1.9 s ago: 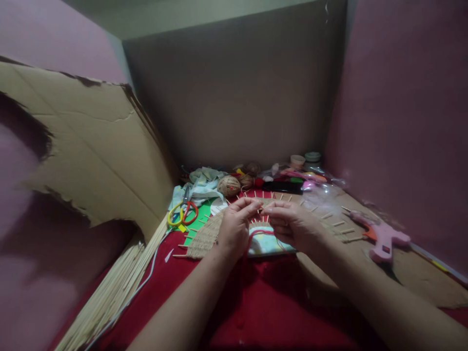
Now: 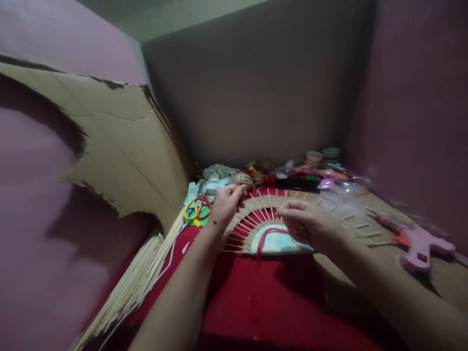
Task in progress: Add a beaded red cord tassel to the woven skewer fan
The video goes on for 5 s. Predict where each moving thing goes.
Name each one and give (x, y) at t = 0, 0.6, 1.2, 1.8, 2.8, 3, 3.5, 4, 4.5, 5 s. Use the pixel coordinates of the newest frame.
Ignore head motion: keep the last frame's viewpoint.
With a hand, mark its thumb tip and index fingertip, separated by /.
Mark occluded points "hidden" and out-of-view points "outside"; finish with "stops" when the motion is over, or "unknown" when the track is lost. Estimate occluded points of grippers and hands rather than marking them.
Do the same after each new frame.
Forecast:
red cord: (262, 239) (262, 239) (262, 239) (266, 238) (272, 232) (272, 238) (285, 238) (290, 239) (294, 236) (290, 238)
left hand: (241, 187)/(242, 196) (203, 196)/(194, 193) (207, 199)/(203, 199) (271, 223)/(268, 227) (273, 224)/(271, 229) (278, 225)/(275, 230) (281, 219)/(288, 221) (299, 257)/(309, 249) (297, 254)/(299, 255) (270, 211)/(272, 212)
right hand: (277, 210)/(287, 215) (285, 200)/(287, 202) (292, 197)/(291, 196) (294, 194)/(295, 194) (281, 210)/(280, 211) (276, 221)/(282, 223) (280, 211)/(286, 214) (283, 210)/(289, 212) (288, 205)/(292, 206) (283, 212)/(289, 217)

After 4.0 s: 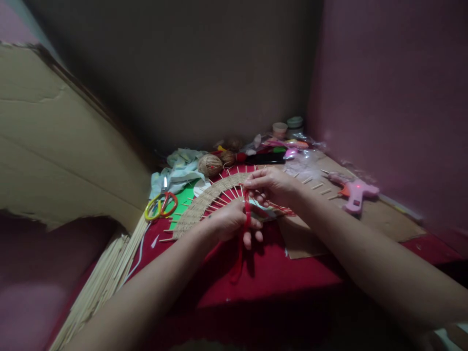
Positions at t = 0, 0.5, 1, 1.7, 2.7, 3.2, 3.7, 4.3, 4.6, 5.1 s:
left hand: (262, 227)/(272, 218) (261, 225)/(262, 225) (235, 191)/(236, 191) (229, 179)/(223, 178) (231, 183)/(227, 182) (241, 185)/(236, 182) (236, 181)/(230, 179) (232, 177)/(226, 175) (226, 168)/(221, 165) (226, 164)/(221, 161)
right hand: (243, 188)/(249, 189) (248, 182)/(251, 182) (244, 190)/(250, 193) (240, 196)/(245, 200) (239, 188)/(244, 193) (236, 184)/(243, 190) (250, 182)/(248, 181) (260, 191)/(251, 179) (257, 199)/(246, 190) (255, 205)/(253, 204)

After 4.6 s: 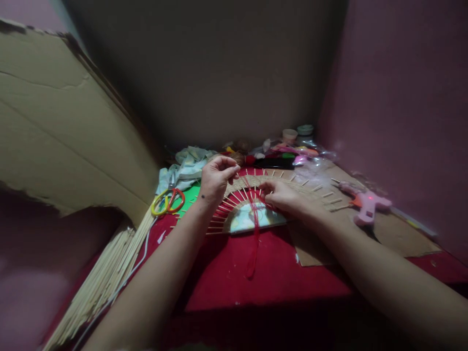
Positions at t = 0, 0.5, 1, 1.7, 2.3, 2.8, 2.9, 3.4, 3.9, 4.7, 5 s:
red cord: (255, 213) (254, 214) (262, 200) (256, 187) (250, 190) (248, 180) (249, 177) (250, 175) (253, 174) (287, 230) (282, 230)
left hand: (241, 168)/(236, 165) (242, 164)/(237, 161) (244, 147)/(239, 144) (214, 125)/(209, 120) (182, 109)/(175, 101) (167, 85)/(158, 74) (163, 70)/(154, 55) (165, 50)/(151, 28) (162, 18)/outside (196, 71)/(185, 59) (216, 105)/(207, 93)
right hand: (268, 202)/(256, 193) (266, 208)/(263, 207) (257, 192)/(258, 191) (252, 195)/(258, 195) (249, 200)/(247, 203) (256, 194)/(251, 197) (255, 193)/(251, 197) (254, 189)/(244, 193) (258, 195)/(247, 201) (339, 227)/(310, 191) (253, 164)/(248, 149)

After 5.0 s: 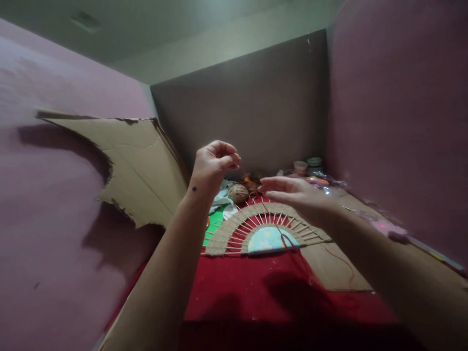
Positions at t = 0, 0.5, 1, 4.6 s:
red cord: (287, 242) (278, 242) (278, 239) (280, 248)
left hand: (240, 159)/(235, 153) (242, 177)/(236, 174) (267, 207)/(271, 207) unknown
right hand: (264, 193)/(260, 183) (247, 188)/(247, 189) (257, 184)/(258, 185) (263, 205)/(264, 209)

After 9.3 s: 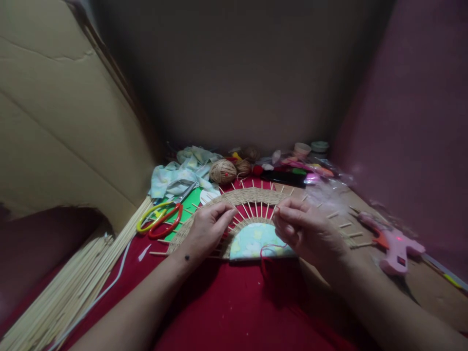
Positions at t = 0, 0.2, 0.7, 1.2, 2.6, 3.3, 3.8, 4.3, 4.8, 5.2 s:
red cord: (266, 257) (266, 256) hidden hidden (261, 267) (262, 258) (264, 247) (266, 246) (262, 256) (261, 254)
small paper cup of beads: (302, 151) (302, 151) (302, 151) (302, 151) (302, 151) (302, 151) (299, 150) (307, 132) (324, 214) (308, 210)
left hand: (238, 211)/(240, 216) (238, 211)/(240, 216) (237, 212)/(239, 220) (238, 213)/(240, 219) (256, 216)/(253, 210) (248, 209)/(242, 210) (248, 223)/(246, 225) (250, 226)/(248, 228) (251, 227)/(250, 229) (252, 230)/(250, 230)

